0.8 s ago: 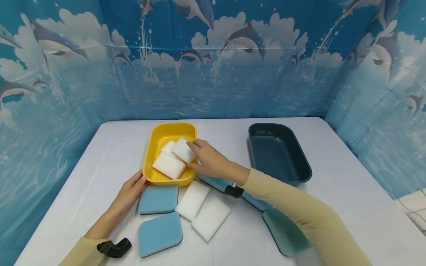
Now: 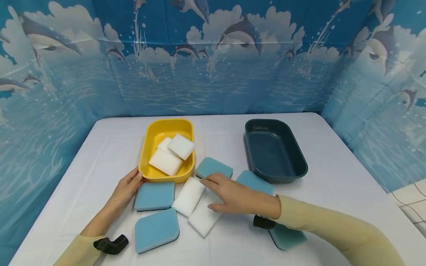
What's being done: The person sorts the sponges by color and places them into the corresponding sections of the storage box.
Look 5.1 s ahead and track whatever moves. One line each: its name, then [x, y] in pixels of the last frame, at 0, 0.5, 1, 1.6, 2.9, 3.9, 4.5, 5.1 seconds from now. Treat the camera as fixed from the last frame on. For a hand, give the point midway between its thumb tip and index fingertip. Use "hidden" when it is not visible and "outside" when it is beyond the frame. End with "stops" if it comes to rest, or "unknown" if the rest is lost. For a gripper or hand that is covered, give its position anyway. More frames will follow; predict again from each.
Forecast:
white sponge: [206, 214] [206, 214] [206, 214] [206, 215] [189, 177] [174, 162] [171, 157] [172, 156]
right hand: [210, 193] [216, 205] [217, 211] [216, 211] [200, 174] [186, 160] [182, 155] [181, 154]

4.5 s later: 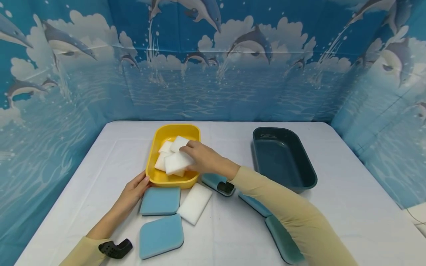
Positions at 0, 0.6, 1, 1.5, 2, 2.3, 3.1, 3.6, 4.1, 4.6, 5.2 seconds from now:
white sponge: [195, 204] [195, 204] [195, 204] [195, 204] [195, 204] [195, 204] [195, 204] [195, 204] [195, 204] [194, 210] [198, 212]
right hand: [189, 160] [188, 159] [188, 160] [194, 163] [202, 172] [204, 179] [203, 201] [202, 211] stops

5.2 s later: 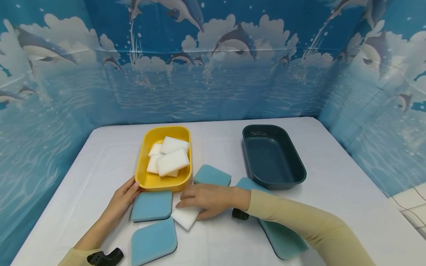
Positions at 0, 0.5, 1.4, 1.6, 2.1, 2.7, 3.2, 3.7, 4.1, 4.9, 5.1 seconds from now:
white sponge: [187, 214] [189, 215] [168, 181] [165, 177] [160, 173] [160, 173] [161, 176] [168, 175] stops
left hand: [146, 177] [146, 177] [146, 176] [146, 176] [146, 176] [145, 178] [145, 178] [146, 178] [146, 179] [146, 194] [145, 197]
right hand: [193, 213] [194, 214] [174, 183] [172, 178] [167, 173] [166, 175] [163, 175] [170, 171] [177, 171] [200, 170] [211, 170]

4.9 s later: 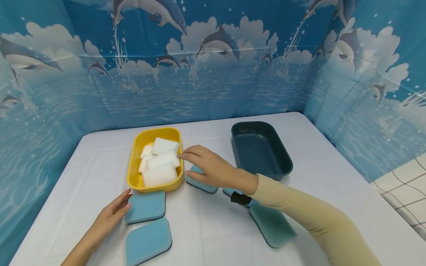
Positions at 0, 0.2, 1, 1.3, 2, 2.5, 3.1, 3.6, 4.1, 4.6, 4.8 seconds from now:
blue scouring sponge: [148, 241] [148, 241] [148, 241] [148, 241] [148, 241] [151, 239] [152, 240] [160, 237] [180, 222] [199, 206] [206, 199]
left hand: [138, 195] [137, 198] [145, 209] [154, 214] [156, 225] [163, 237] [163, 242] [170, 238] [191, 224] [207, 206] [214, 200]
right hand: [188, 167] [199, 166] [248, 168] [273, 167] [304, 161] [297, 165] [294, 165] stops

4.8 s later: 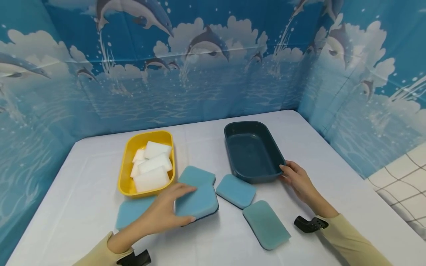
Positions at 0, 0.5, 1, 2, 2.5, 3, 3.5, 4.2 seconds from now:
blue scouring sponge: [197, 202] [211, 181] [222, 162] [244, 140] [249, 140] [253, 138] [247, 152] [247, 152]
left hand: [203, 203] [216, 181] [226, 162] [247, 140] [252, 138] [257, 136] [257, 138] [249, 143]

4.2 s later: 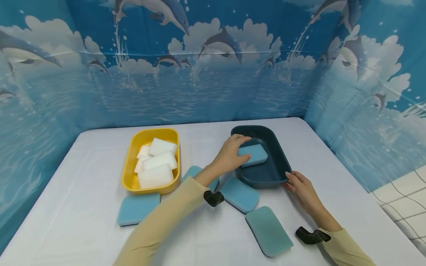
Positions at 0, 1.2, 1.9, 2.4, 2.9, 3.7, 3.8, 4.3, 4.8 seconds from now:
blue scouring sponge: [138, 208] [138, 208] [138, 208] [138, 208] [139, 208] [144, 216] [146, 217] [161, 215] [172, 207]
left hand: [258, 147] [172, 209] [138, 214] [141, 213] [139, 210] [145, 217] [147, 218] [161, 215] [173, 208]

